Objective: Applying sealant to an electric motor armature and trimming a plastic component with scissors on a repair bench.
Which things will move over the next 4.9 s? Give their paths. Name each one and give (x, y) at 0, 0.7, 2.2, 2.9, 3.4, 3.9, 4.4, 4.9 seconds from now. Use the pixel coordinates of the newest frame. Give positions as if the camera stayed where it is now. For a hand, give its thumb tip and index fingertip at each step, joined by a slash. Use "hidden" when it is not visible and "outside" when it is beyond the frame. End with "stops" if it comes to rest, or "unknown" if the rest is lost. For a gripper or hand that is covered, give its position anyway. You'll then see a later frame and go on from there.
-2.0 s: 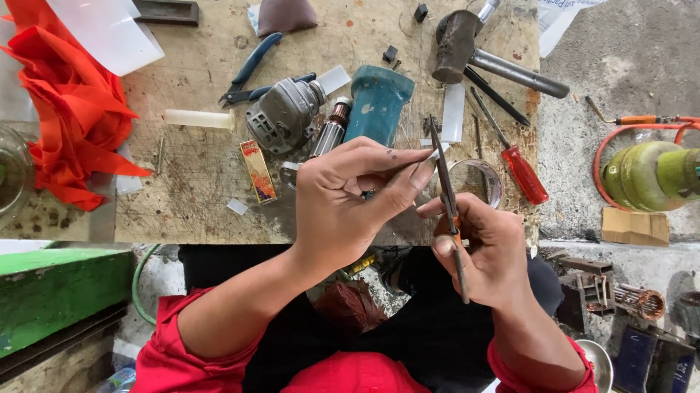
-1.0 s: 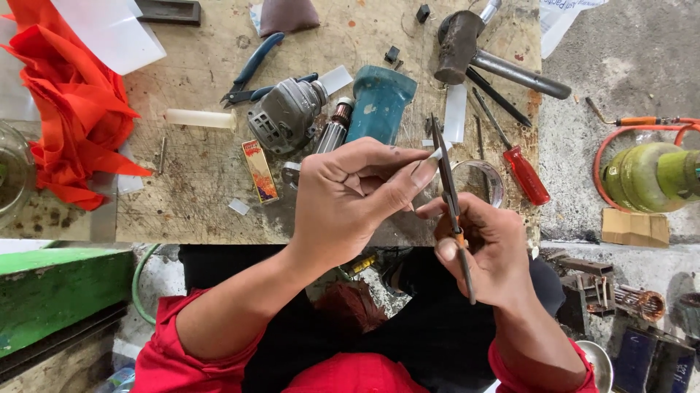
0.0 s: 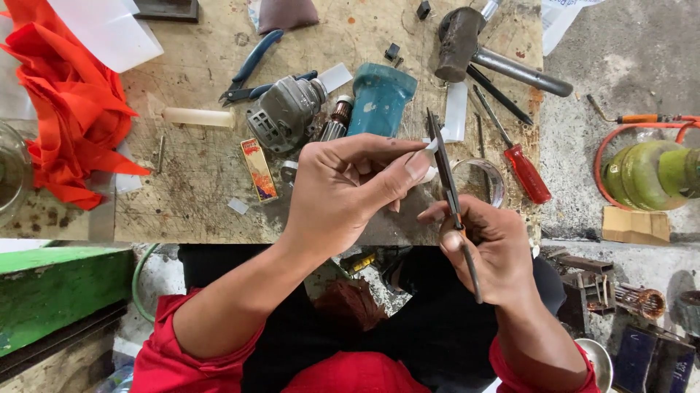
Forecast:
orange-handled metal scissors: (454, 210) (447, 208) (444, 207) (449, 208) (442, 207) (443, 210) (444, 206) (440, 205)
thin white plastic strip: (433, 145) (436, 137) (436, 138) (435, 136) (440, 131) (441, 132) (441, 123) (442, 124)
left hand: (421, 169)/(428, 153) (422, 166)/(427, 147) (420, 164)/(420, 145) (418, 163)/(424, 146) (418, 162)/(418, 141) (416, 163)/(418, 139) stops
right hand: (443, 232)/(426, 225) (431, 231)/(424, 214) (429, 227)/(419, 211) (440, 236)/(417, 222) (425, 231)/(417, 214) (429, 229)/(415, 213) (428, 229)/(420, 217) (422, 225)/(421, 208)

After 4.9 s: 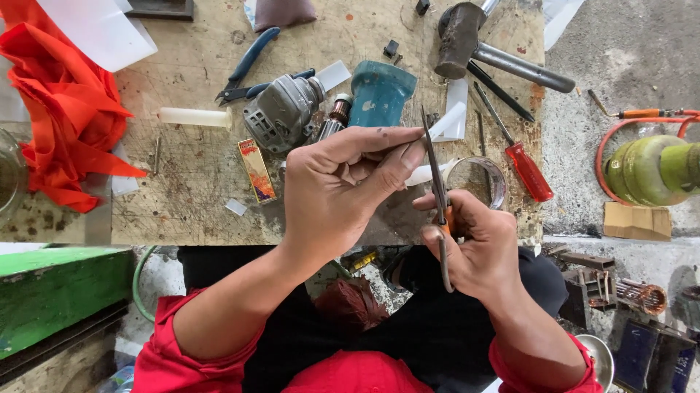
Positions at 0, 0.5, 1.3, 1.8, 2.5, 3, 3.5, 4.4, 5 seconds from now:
thin white plastic strip: (443, 123) (445, 123) (448, 122) (448, 116) (456, 118) (456, 110) (455, 116) (455, 102) (454, 100)

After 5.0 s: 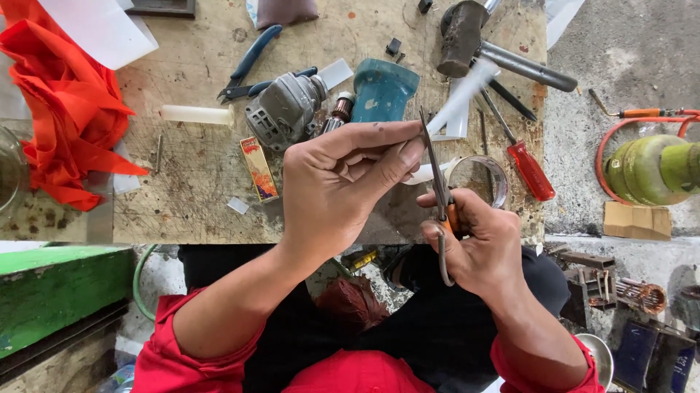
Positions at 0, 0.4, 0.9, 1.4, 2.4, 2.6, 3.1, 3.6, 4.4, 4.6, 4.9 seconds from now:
orange-handled metal scissors: (443, 202) (443, 201) (443, 202) (443, 203) (445, 207) (447, 201) (445, 200) (513, 140) (497, 135) stops
thin white plastic strip: (459, 98) (459, 104) (453, 93) (450, 95) (444, 97) (434, 93) (431, 91) (435, 92) (591, 182) (568, 173) (559, 158)
motor armature with fan and bearing: (334, 124) (334, 124) (334, 124) (334, 124) (334, 124) (334, 124) (334, 124) (334, 124) (334, 124) (334, 124) (348, 145)
left hand: (413, 161)/(413, 131) (413, 162)/(411, 132) (414, 159)/(410, 129) (412, 159)/(411, 130) (408, 147)/(387, 96) (406, 146)/(385, 98) (404, 147)/(378, 99) (402, 144)/(406, 115) (344, 124)/(338, 99) (317, 147)/(323, 152) (349, 154)/(330, 111)
right hand: (424, 219)/(425, 202) (427, 221)/(427, 197) (424, 220)/(425, 202) (430, 221)/(426, 198) (435, 226)/(425, 204) (427, 221)/(435, 193) (426, 220)/(437, 195) (507, 158)/(528, 144) (557, 174)/(559, 167) (550, 167)/(537, 154) (537, 157)/(544, 146)

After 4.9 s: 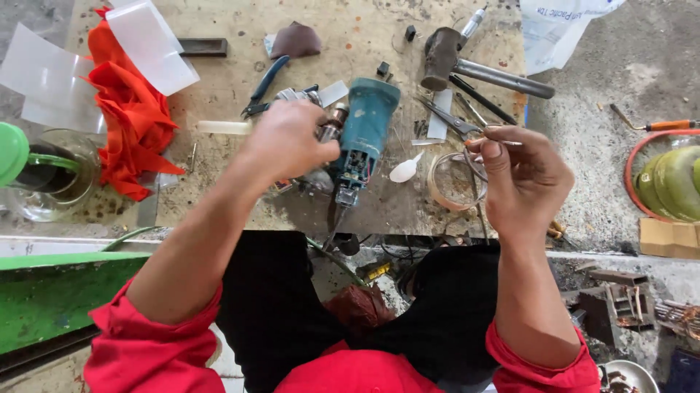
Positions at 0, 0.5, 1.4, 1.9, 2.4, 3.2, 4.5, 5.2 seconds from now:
thin white plastic strip: (505, 143) (487, 180) (425, 235) (436, 227) (423, 241) (425, 220) (414, 221) (410, 223)
motor armature with fan and bearing: (326, 135) (339, 234) (384, 210) (382, 206) (396, 217) (376, 216) (386, 195) (386, 206)
left hand: (337, 150)/(325, 119) (354, 188)/(373, 127) (394, 233)/(419, 201) (391, 231)/(400, 199) (406, 245)/(406, 216) (396, 211)/(398, 206) (412, 234)/(401, 204) (408, 239)/(396, 217)
right hand: (487, 143)/(493, 134) (478, 182)/(478, 170) (424, 229)/(422, 223) (437, 224)/(442, 220) (430, 227)/(430, 215) (443, 220)/(432, 212) (423, 227)/(432, 217) (424, 245)/(439, 230)

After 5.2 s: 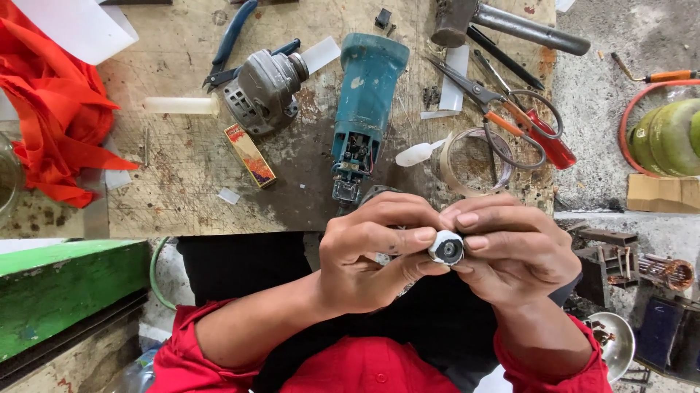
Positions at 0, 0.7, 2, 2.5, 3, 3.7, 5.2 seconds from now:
thin white plastic strip: (440, 240) (440, 226) (433, 211) (423, 202) (426, 202) (427, 202) (382, 178)
motor armature with fan and bearing: (427, 247) (428, 232) (419, 205) (414, 202) (417, 203) (419, 202) (411, 240)
left hand: (441, 265)/(427, 241) (441, 249)/(425, 230) (428, 209)/(435, 176) (425, 207)/(431, 176) (426, 207)/(435, 174) (429, 210)/(439, 175) (366, 197)/(390, 183)
right hand: (454, 262)/(473, 245) (459, 249)/(466, 239) (440, 215)/(454, 182) (446, 213)/(446, 198) (447, 205)/(457, 192) (446, 205)/(460, 194) (449, 195)/(464, 164)

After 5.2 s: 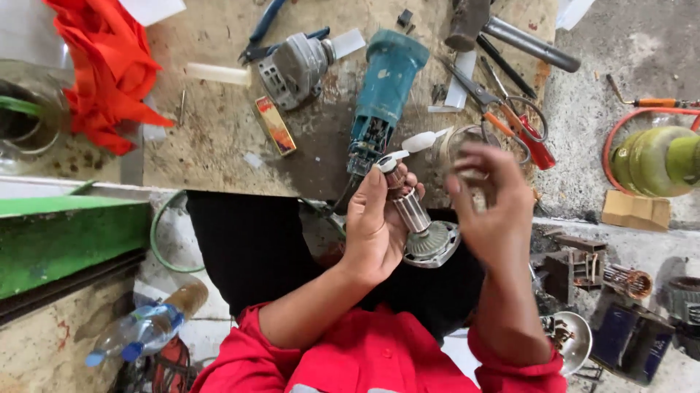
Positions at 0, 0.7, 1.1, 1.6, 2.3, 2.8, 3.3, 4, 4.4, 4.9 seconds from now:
thin white plastic strip: (394, 157) (408, 150) (412, 151) (416, 153) (415, 152) (417, 154) (418, 152) (420, 154) (416, 154) (413, 170)
motor armature with fan and bearing: (412, 212) (423, 199) (425, 199) (428, 200) (426, 198) (429, 201) (428, 199) (427, 200) (425, 202) (423, 217)
small white sealant bottle: (420, 142) (479, 167) (488, 212) (489, 207) (490, 211) (493, 212) (505, 203) (501, 191) (503, 161) (443, 174)
left hand: (379, 171)/(400, 162) (391, 166)/(408, 154) (395, 170)/(410, 153) (399, 174)/(412, 156) (398, 171)/(413, 152) (398, 174)/(412, 155) (401, 172)/(415, 154) (404, 175)/(417, 156) (401, 173)/(413, 155) (395, 183)/(408, 166)
right hand: (449, 177)/(465, 152) (474, 178)/(476, 151) (481, 214)/(498, 196) (479, 206)/(495, 189) (473, 210)/(499, 190) (472, 213)/(499, 193) (491, 204)/(517, 191) (486, 191)/(510, 179) (501, 168)/(522, 153) (428, 182)/(458, 166)

